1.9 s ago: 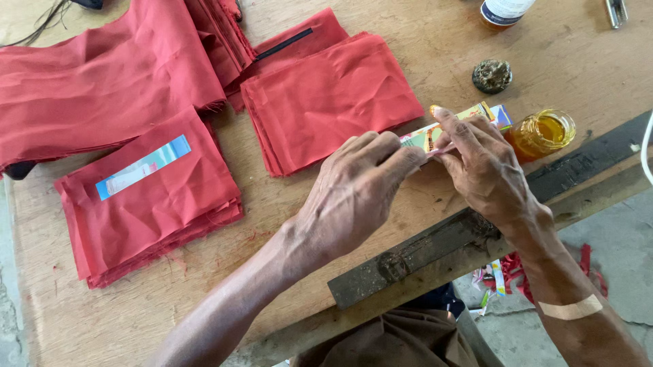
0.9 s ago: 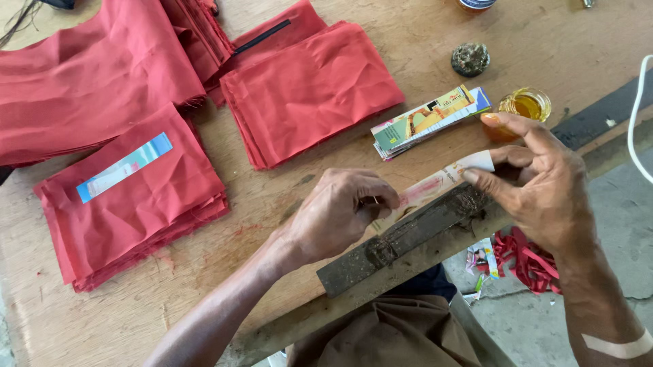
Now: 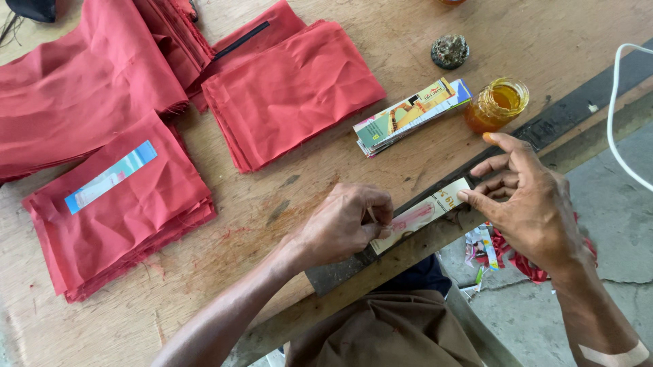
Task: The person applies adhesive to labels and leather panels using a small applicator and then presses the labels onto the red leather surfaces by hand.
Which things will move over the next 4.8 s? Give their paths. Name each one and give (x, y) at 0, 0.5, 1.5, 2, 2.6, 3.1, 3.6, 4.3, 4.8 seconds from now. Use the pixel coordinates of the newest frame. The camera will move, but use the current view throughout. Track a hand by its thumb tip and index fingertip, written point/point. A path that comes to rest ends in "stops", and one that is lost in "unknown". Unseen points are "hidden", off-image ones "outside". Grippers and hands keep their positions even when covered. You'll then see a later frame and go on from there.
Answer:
left hand: (390, 229)/(383, 224) (391, 232)/(382, 223) (388, 246)/(388, 219) (396, 248)/(392, 224) (382, 236)/(377, 220) (374, 232)/(370, 217) (368, 228)/(365, 219) (359, 225)/(362, 216) (357, 226)/(359, 218)
right hand: (464, 197)/(493, 137) (462, 196)/(490, 138) (513, 184)/(534, 115) (499, 160)/(502, 113) (516, 165)/(524, 120) (458, 267)/(480, 182) (447, 272)/(465, 190) (415, 301)/(417, 240) (451, 255)/(468, 175)

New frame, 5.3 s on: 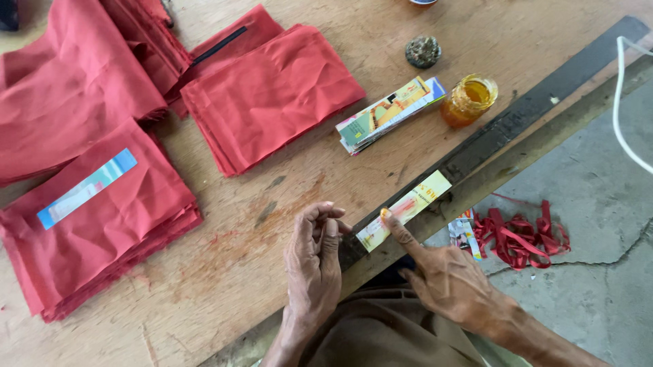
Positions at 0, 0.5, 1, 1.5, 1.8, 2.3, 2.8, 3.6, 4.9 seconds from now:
white and pink paper label: (404, 210) (404, 210) (410, 214) (413, 210) (416, 210) (509, 182) (466, 188) (473, 182) (408, 214)
red rectangular panel: (273, 97) (273, 97) (273, 97) (273, 97) (273, 97) (273, 97) (282, 96) (257, 107) (301, 250)
left hand: (334, 223)/(334, 209) (359, 267)/(350, 250) (375, 261)/(371, 245) (384, 271)/(375, 249) (401, 266)/(399, 232) (278, 170)/(283, 128) (280, 128)/(271, 119) (264, 183)/(283, 143) (304, 312)/(307, 300)
right hand: (408, 277)/(392, 208) (407, 283)/(366, 237) (467, 224)/(485, 174) (403, 265)/(398, 227) (400, 239)/(402, 228) (538, 181)/(548, 172) (496, 195)/(508, 174) (497, 183)/(505, 166) (421, 229)/(417, 213)

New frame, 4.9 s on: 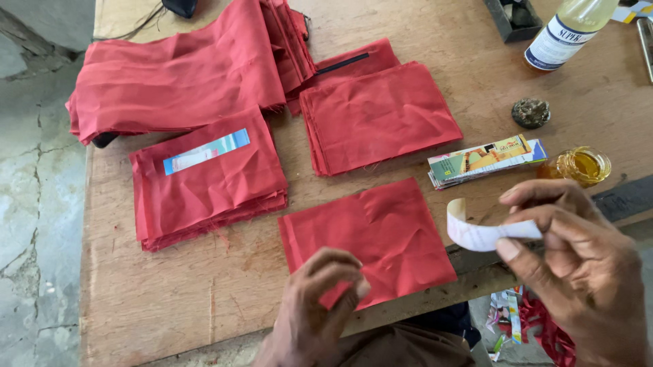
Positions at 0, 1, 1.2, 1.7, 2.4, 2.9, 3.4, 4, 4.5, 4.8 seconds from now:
white and pink paper label: (488, 236) (370, 229) (353, 217) (352, 210) (353, 211) (354, 208) (355, 210) (348, 208) stops
left hand: (375, 286)/(371, 283) (323, 245)/(314, 247) (312, 232)/(303, 235) (318, 224)/(307, 229) (321, 223)/(309, 230) (320, 228)/(293, 202) (316, 228)/(286, 199) (221, 235)/(196, 223) (339, 263)/(315, 221) (334, 262)/(309, 222)
right hand: (503, 248)/(503, 232) (414, 229)/(415, 223) (395, 216)/(401, 211) (390, 205)/(398, 199) (389, 205)/(397, 202) (437, 178)/(446, 149) (402, 205)/(416, 160) (455, 171)/(460, 143) (433, 206)/(442, 169) (429, 205)/(439, 169)

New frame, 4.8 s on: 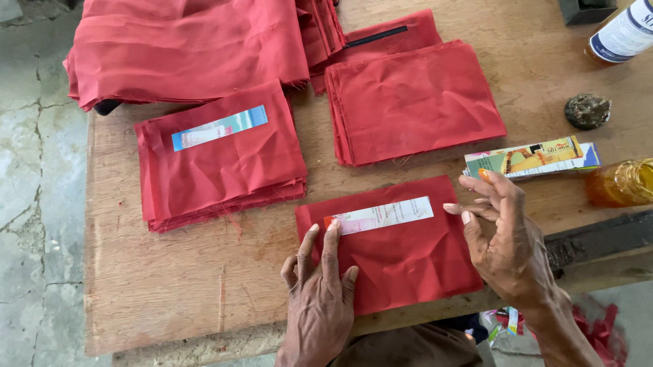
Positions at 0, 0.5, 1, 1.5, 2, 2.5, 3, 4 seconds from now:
white and pink paper label: (377, 216) (377, 216) (377, 216) (377, 216) (377, 216) (377, 216) (384, 227) (359, 228)
red rectangular panel: (388, 248) (388, 248) (388, 248) (388, 248) (388, 248) (389, 260) (408, 282) (341, 262)
left hand: (354, 270)/(329, 224) (341, 266)/(317, 224) (422, 255)/(394, 207) (345, 257)/(316, 216) (377, 261)/(361, 213) (310, 231)/(294, 199) (340, 264)/(305, 215) (290, 245)/(221, 196)
right hand: (465, 216)/(484, 177) (397, 249)/(405, 199) (438, 239)/(459, 188) (380, 251)/(385, 200) (439, 239)/(463, 184) (427, 230)/(440, 174) (371, 242)/(334, 185) (423, 220)/(410, 143)

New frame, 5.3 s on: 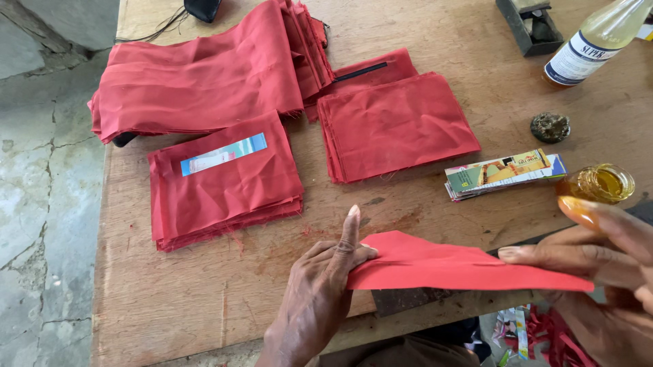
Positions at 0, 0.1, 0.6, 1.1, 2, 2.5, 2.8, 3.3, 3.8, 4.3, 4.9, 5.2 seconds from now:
white and pink paper label: hidden hidden (353, 198) (230, 150) (224, 154) stops
red rectangular panel: (454, 265) (453, 267) (353, 228) (230, 176) stops
yellow and green paper label: (498, 170) (498, 170) (498, 170) (498, 170) (498, 170) (498, 170) (498, 170) (498, 170) (519, 157) (531, 173) (531, 165) (533, 191)
white label with orange and lime tip: hidden hidden hidden hidden hidden hidden hidden hidden hidden (541, 143) (526, 153) (526, 153)
left hand: (347, 269)/(348, 205) (348, 268)/(346, 207) (284, 227)/(262, 207) (186, 194)/(172, 168) (199, 165)/(204, 153) (417, 184)/(431, 167) (433, 184)/(480, 149) (467, 176)/(472, 144) (467, 158)/(476, 154) (478, 164)/(492, 158) (495, 155)/(504, 144) (512, 184)/(537, 181)
right hand: (524, 286)/(523, 255) (540, 264)/(531, 243) (419, 198)/(421, 144) (289, 136)/(294, 99) (490, 187)/(493, 145) (625, 200)/(650, 159) (643, 213)/outside (630, 220)/outside (606, 218)/(611, 175) (620, 221)/(627, 175) (620, 222)/(635, 179) (652, 209)/outside

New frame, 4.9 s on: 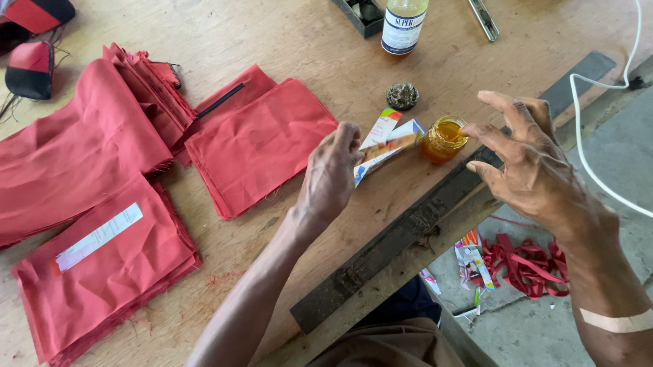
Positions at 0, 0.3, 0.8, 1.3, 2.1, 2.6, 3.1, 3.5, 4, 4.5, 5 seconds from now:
yellow and green paper label: (386, 149) (390, 175) (404, 233) (403, 237) (397, 237) (390, 237) stops
left hand: (355, 149)/(355, 138) (371, 175)/(388, 165) (383, 247)/(387, 234) (380, 252)/(387, 238) (372, 254)/(381, 242) (333, 249)/(337, 235) (333, 247)/(331, 238) (329, 252)/(326, 233) (315, 246)/(320, 239) (328, 265)/(315, 233) (310, 256)/(296, 210)
right hand: (470, 175)/(465, 135) (482, 160)/(484, 126) (453, 272)/(459, 193) (442, 278)/(447, 204) (426, 281)/(428, 208) (392, 315)/(373, 252) (430, 286)/(431, 213) (437, 263)/(428, 187) (407, 299)/(370, 245) (415, 301)/(363, 258) (437, 261)/(444, 195)

